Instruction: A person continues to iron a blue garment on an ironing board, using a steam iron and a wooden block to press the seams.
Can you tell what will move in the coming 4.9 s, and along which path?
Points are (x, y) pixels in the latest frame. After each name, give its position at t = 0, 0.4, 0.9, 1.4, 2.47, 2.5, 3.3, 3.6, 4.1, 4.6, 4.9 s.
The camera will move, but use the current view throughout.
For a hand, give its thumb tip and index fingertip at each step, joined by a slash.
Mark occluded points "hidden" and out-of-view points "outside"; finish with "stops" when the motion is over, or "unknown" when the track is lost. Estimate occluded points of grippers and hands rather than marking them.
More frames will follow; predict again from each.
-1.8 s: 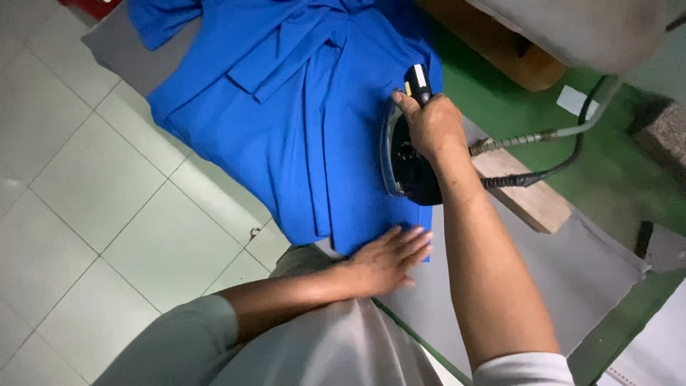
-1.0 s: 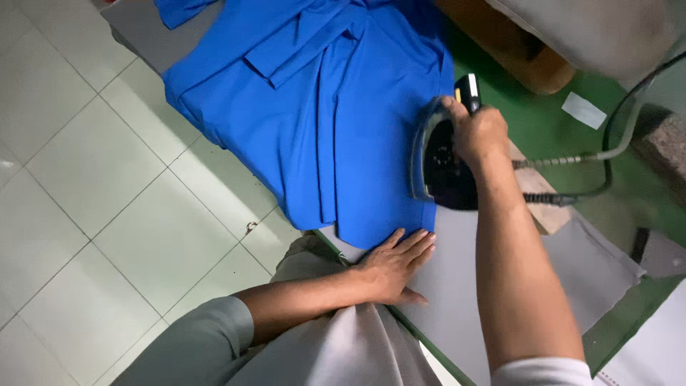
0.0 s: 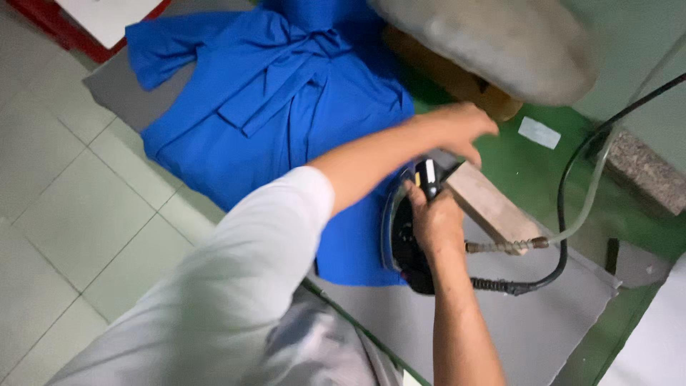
black steam iron: (416, 231) (411, 243) (416, 221) (428, 272) (456, 333) (456, 334) (456, 348) (451, 359) (402, 306) (402, 258) (412, 273)
wooden block: (493, 209) (503, 213) (345, 149) (393, 156) (406, 204) (406, 206) (403, 221) (400, 224) (412, 163) (419, 142) (421, 137)
left hand: (479, 175)/(500, 143) (477, 229)/(508, 212) (361, 155)/(361, 115) (411, 160)/(401, 124) (439, 200)/(421, 164) (439, 201)/(421, 165) (440, 218)/(418, 179) (437, 225)/(416, 185) (450, 164)/(435, 124) (466, 132)/(446, 95) (452, 138)/(443, 97)
right hand: (408, 188)/(429, 207) (403, 204)/(421, 215) (400, 184)/(421, 200) (406, 239)/(424, 251) (423, 319)/(445, 323) (426, 319)/(447, 322) (431, 335)/(455, 340) (428, 342)/(452, 350) (383, 284)/(410, 298) (389, 222)/(413, 241) (401, 236)/(425, 261)

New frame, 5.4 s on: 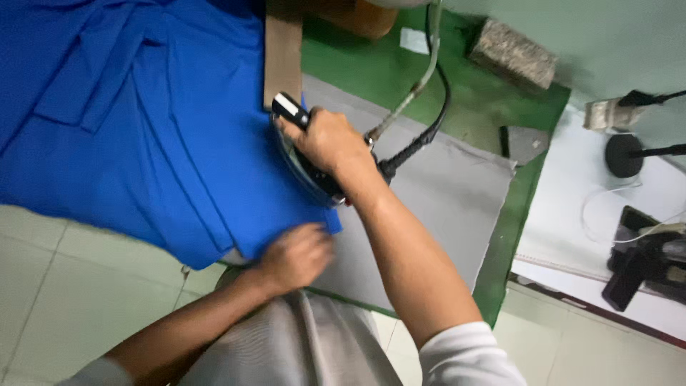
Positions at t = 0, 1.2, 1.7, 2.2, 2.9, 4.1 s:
black steam iron: (322, 155) (335, 165) (350, 177) (357, 177) (345, 176) (357, 193)
left hand: (331, 248)/(331, 240) (371, 297)/(359, 241) (383, 305)/(361, 248) (385, 298)/(359, 250) (372, 299)/(353, 260) (366, 296)/(353, 266)
right hand: (278, 127)/(310, 136) (283, 187)/(316, 169) (334, 197)/(342, 188) (340, 174)/(348, 169) (333, 194)/(339, 188) (345, 215)/(352, 210)

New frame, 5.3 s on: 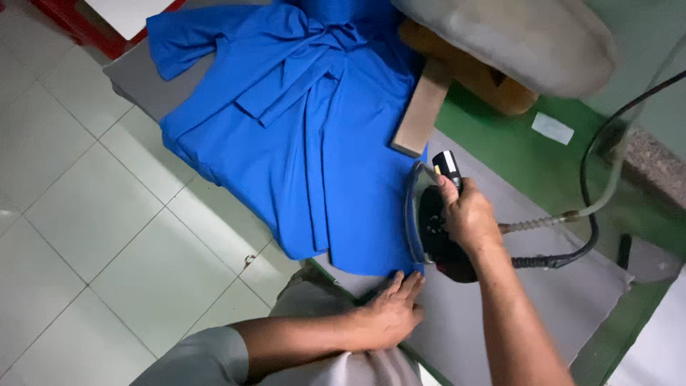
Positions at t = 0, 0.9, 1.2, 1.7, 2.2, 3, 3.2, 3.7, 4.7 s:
black steam iron: (442, 220) (443, 220) (447, 222) (466, 274) (478, 309) (438, 304) (439, 287) (460, 335) (606, 303)
wooden block: (422, 107) (427, 111) (427, 114) (426, 141) (432, 186) (428, 158) (426, 146) (426, 196) (418, 217)
left hand: (408, 330)/(411, 317) (450, 123)/(452, 97) (463, 125)/(459, 96) (468, 156)/(452, 121) (470, 203)/(456, 168) (471, 173)/(459, 134) (470, 159)/(455, 121) (470, 217)/(455, 176) (465, 242)/(450, 201)
right hand: (444, 182)/(454, 201) (447, 183)/(453, 202) (446, 190)/(452, 208) (450, 256)/(461, 267) (466, 293)/(473, 300) (433, 278)/(447, 295) (438, 258)/(448, 277) (452, 310)/(465, 327) (672, 283)/(637, 290)

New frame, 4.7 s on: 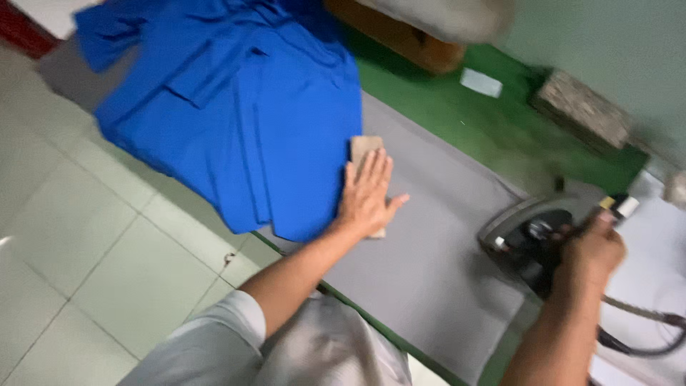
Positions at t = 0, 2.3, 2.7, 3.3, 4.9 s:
wooden block: (368, 187) (444, 143) stops
blue garment: (236, 116) hidden (296, 239) (286, 207) (269, 191)

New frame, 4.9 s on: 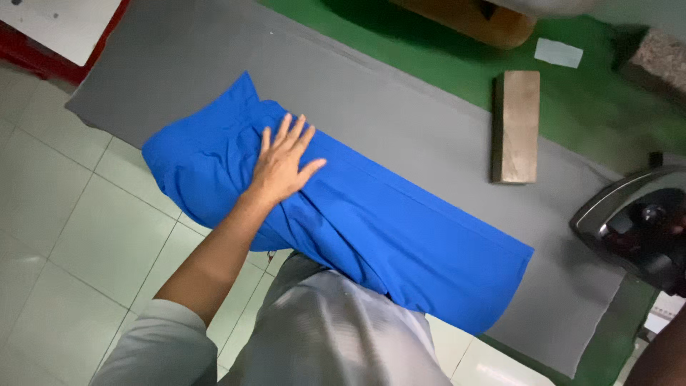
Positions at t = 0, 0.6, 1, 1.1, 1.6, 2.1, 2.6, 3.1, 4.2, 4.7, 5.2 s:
black steam iron: (638, 225) (447, 219) (394, 181) (388, 177) (378, 171) (408, 190) (413, 190) (391, 184) (433, 204) stops
left hand: (322, 164)/(313, 131) (305, 159)/(307, 130) (306, 155)/(302, 127) (308, 148)/(302, 122) (314, 135)/(285, 111) (327, 148)/(284, 108) (327, 148)/(284, 108) (318, 133)/(282, 109) (336, 152)/(283, 104) stops
right hand: (670, 230)/(673, 245) (431, 231)/(439, 211) (375, 190)/(383, 175) (370, 183)/(376, 169) (358, 172)/(363, 163) (387, 195)/(396, 184) (388, 196)/(398, 184) (367, 181)/(375, 172) (415, 204)/(420, 203) stops

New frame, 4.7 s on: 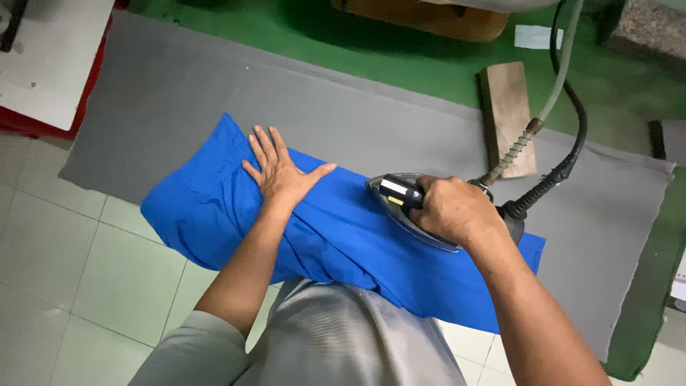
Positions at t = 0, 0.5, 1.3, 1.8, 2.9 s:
black steam iron: (439, 211) (437, 212) (462, 218) (484, 228) (483, 228)
wooden block: (508, 120) (508, 120) (508, 120) (508, 120) (339, 178)
left hand: (333, 171)/(273, 134) (333, 171)/(273, 133) (333, 172)/(273, 134) (337, 172)/(270, 134) (346, 209)/(347, 154)
right hand: (418, 218)/(426, 213) (419, 217)/(425, 212) (445, 229)/(455, 229) (481, 141)/(510, 131) (476, 242)/(494, 219)

